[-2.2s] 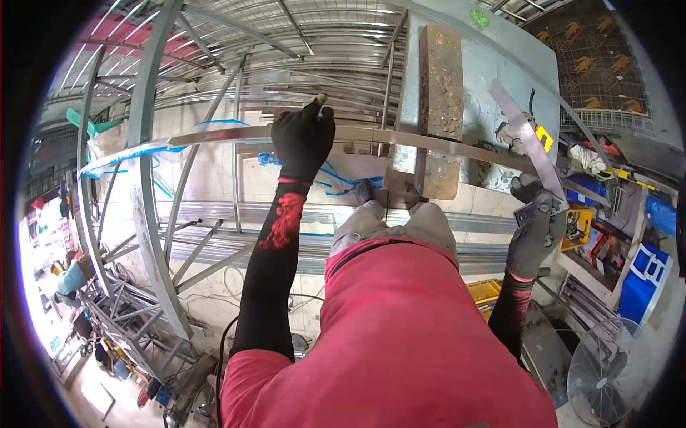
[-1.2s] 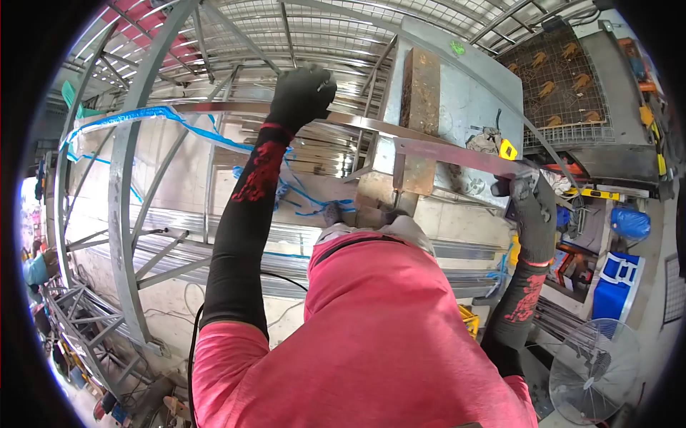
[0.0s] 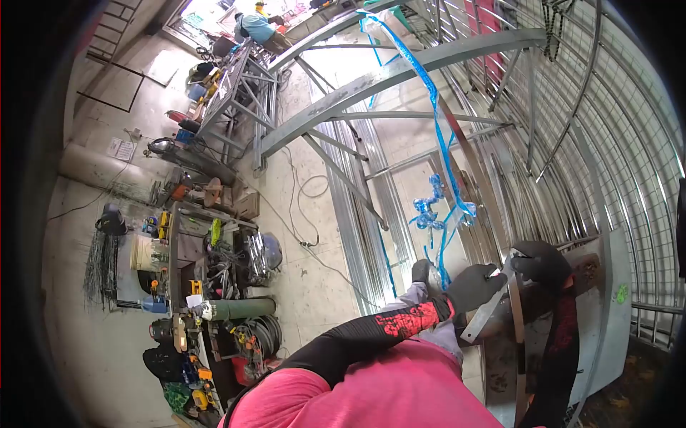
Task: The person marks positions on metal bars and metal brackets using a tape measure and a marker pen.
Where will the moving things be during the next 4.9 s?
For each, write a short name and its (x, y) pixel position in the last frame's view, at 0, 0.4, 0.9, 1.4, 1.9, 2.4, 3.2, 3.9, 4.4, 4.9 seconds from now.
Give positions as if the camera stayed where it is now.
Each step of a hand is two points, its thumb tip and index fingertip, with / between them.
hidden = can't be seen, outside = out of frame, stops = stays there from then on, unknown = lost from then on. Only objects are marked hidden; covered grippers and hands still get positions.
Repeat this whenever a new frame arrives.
right hand: (515, 266)/(519, 262) (514, 266)/(515, 258) (515, 266)/(514, 266) (514, 270)/(511, 268) (511, 266)/(510, 267) (509, 264)/(510, 266) (508, 263)/(505, 260) (507, 264)/(506, 250) (507, 263)/(504, 257) (506, 264)/(506, 261)

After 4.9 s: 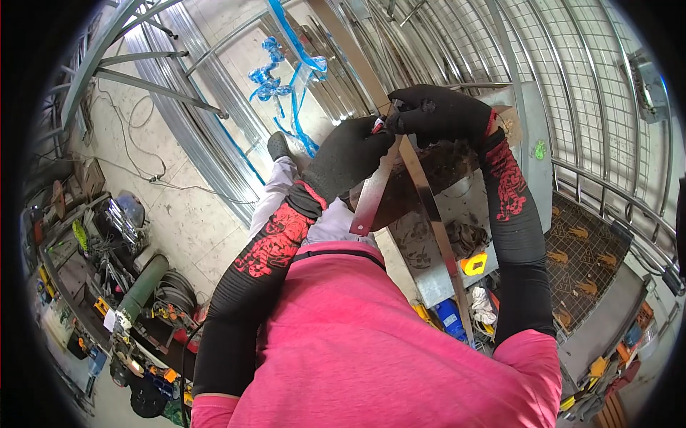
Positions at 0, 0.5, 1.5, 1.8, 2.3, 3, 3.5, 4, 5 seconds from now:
long shiny steel bar: (377, 95) (377, 95) (377, 95) (377, 95) (377, 95) (377, 95) (377, 95) (388, 105) (384, 109)
steel try square with black handle: (377, 180) (377, 181) (379, 169) (378, 171) (378, 170) (402, 160) (387, 153) (404, 145) (394, 143)
marker pen with red and white label: (377, 126) (379, 126) (353, 125) (357, 122) (352, 124) (335, 150) (333, 149) (359, 133) (349, 140)
left hand: (390, 137)/(385, 140) (392, 137)/(385, 138) (363, 127)/(362, 109) (368, 125)/(364, 108) (367, 123)/(363, 113) (339, 157)/(347, 142) (344, 163)/(347, 150) (368, 148)/(362, 150) (365, 150)/(354, 152)
right hand: (391, 126)/(388, 120) (393, 124)/(392, 124) (394, 125)/(394, 127) (393, 126)/(395, 127) (392, 125)/(396, 129) (456, 147)/(447, 121) (447, 240)/(464, 221) (447, 238)/(449, 220) (416, 156)/(432, 127)

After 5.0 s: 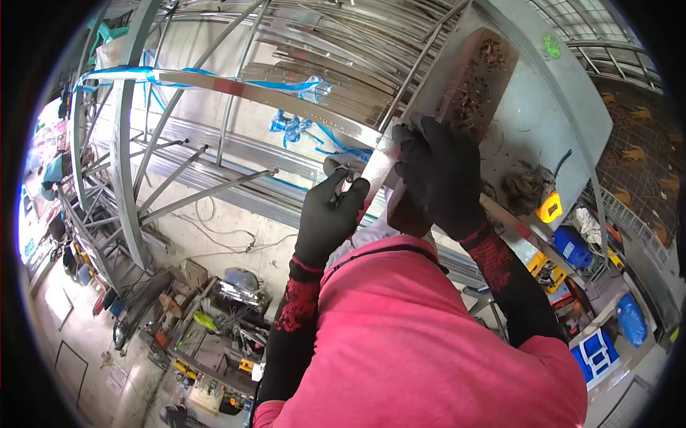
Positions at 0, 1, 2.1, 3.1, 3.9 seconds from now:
steel try square with black handle: (383, 163) (376, 163) (374, 157) (376, 155) (325, 120)
marker pen with red and white label: (347, 182) (344, 188) (324, 182) (333, 170) (260, 203)
left hand: (364, 184)/(360, 186) (356, 185)/(353, 188) (336, 183)/(333, 166) (340, 164)/(348, 141) (277, 187)/(281, 181)
right hand: (408, 164)/(401, 130) (404, 159)/(396, 127) (408, 165)/(390, 126) (405, 163)/(390, 124) (453, 188)/(468, 151)

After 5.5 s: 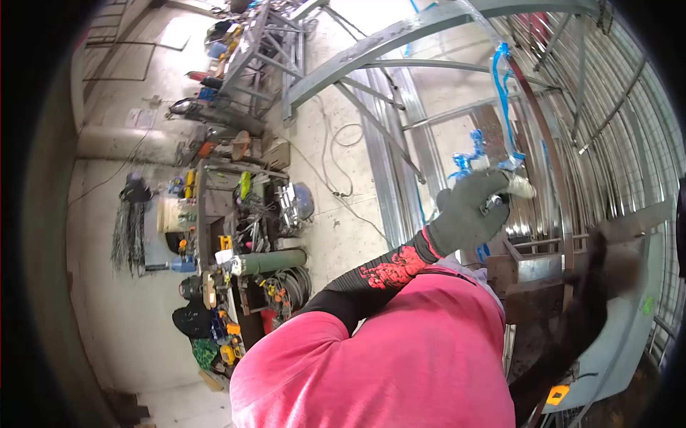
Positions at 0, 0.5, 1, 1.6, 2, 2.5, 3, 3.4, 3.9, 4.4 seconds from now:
steel try square with black handle: (627, 227) (569, 223) (570, 256) (559, 254) stops
marker pen with red and white label: (494, 202) (521, 221) (544, 241) stops
left hand: (502, 197)/(518, 184) (533, 233)/(533, 240) (549, 253)/(545, 259) (552, 249)/(548, 257) (552, 252)/(547, 260) stops
right hand: (578, 286)/(584, 262) (521, 260)/(538, 241) (555, 287)/(577, 274) (564, 270)/(573, 251) stops

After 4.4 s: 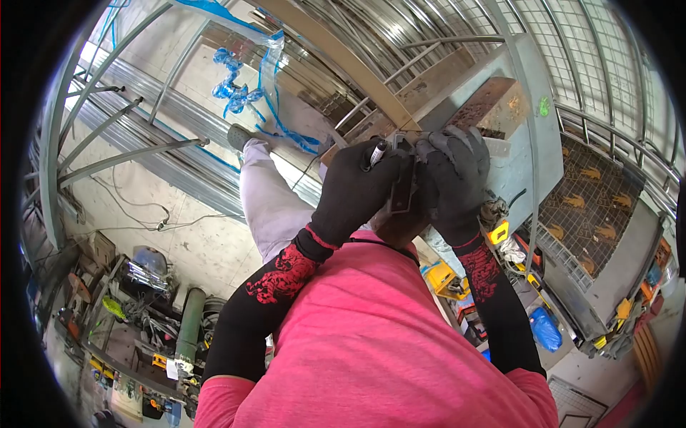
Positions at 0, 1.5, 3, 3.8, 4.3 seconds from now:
marker pen with red and white label: (376, 155) (376, 154) (289, 125) (401, 89) (405, 87)
left hand: (399, 158)/(390, 171) (399, 158)/(389, 171) (277, 99)/(282, 85) (432, 105)/(423, 96) (433, 105)/(428, 98)

